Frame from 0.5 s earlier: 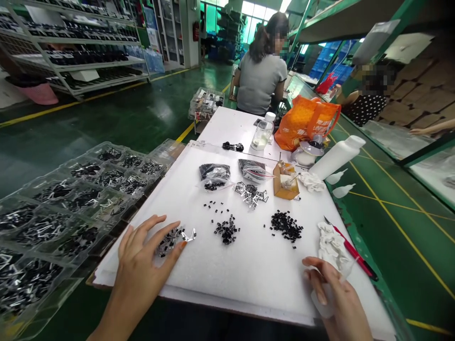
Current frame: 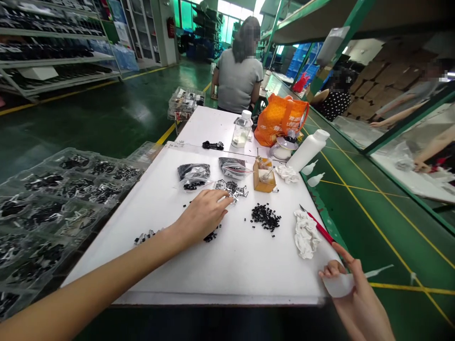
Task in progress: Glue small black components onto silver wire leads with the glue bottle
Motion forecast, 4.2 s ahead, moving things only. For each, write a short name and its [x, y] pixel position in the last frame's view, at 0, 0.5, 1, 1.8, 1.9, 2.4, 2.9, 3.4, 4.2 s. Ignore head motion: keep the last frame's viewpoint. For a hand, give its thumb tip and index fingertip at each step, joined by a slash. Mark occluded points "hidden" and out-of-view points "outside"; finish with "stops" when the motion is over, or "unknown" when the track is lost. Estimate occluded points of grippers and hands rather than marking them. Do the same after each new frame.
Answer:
small translucent glue bottle: [340, 284] [326, 253] [331, 264] hidden hidden hidden [329, 265] [353, 249] [284, 289]
crumpled white tissue: [306, 234] [306, 234] [306, 234] [306, 234] [306, 234] [306, 234] [306, 234] [313, 239] [246, 263]
bare silver wire lead: hidden hidden hidden hidden hidden hidden [221, 221] [221, 236] [222, 265]
left hand: [229, 213]/[233, 201] [236, 206]/[238, 195] [235, 211]/[237, 202] [232, 205]/[230, 197] [234, 208]/[234, 200] [239, 211]/[240, 199] [232, 221]/[234, 224] [247, 236]/[235, 270] [246, 248]/[241, 247]
right hand: [353, 254]/[333, 245] [329, 256]/[323, 243] [321, 252]/[314, 251] [325, 263]/[310, 246] [326, 264]/[310, 246] [323, 264]/[311, 249] [333, 278]/[326, 252] [325, 230]/[326, 236] [256, 279]/[263, 271]

